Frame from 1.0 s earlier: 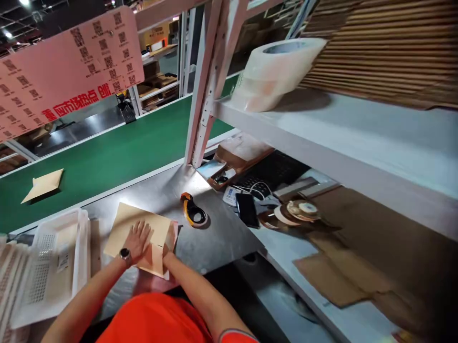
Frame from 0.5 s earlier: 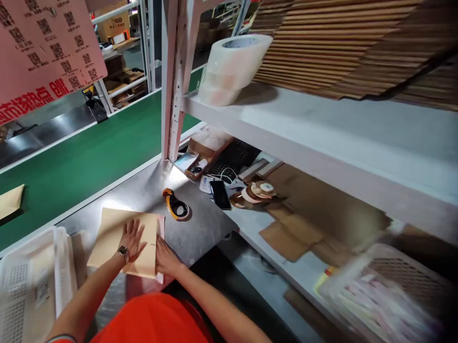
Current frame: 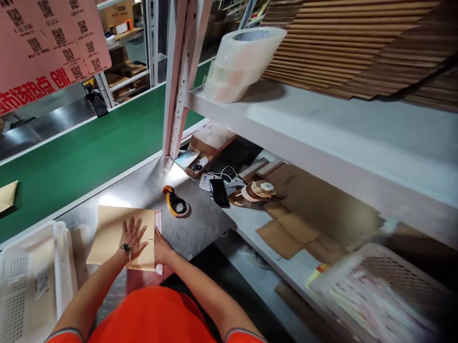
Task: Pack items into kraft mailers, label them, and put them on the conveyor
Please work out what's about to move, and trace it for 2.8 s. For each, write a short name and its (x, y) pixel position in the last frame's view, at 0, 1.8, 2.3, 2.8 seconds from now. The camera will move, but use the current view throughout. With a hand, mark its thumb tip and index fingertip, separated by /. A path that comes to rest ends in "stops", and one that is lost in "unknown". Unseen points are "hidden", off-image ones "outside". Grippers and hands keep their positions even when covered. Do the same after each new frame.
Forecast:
left hand: (146, 243)/(146, 227) (141, 258)/(150, 229) (142, 260)/(151, 229) unknown

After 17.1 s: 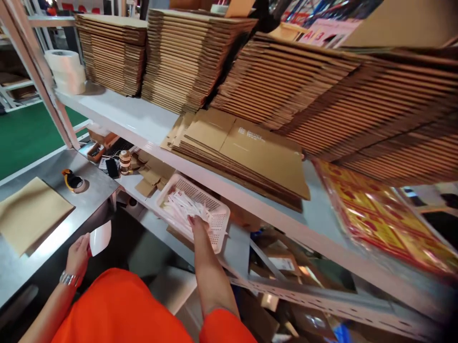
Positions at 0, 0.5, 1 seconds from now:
white shipping label: (100, 238) (91, 236) (51, 229)
left hand: (94, 230)/(91, 241) (80, 241)/(81, 243) (39, 260)/(42, 263)

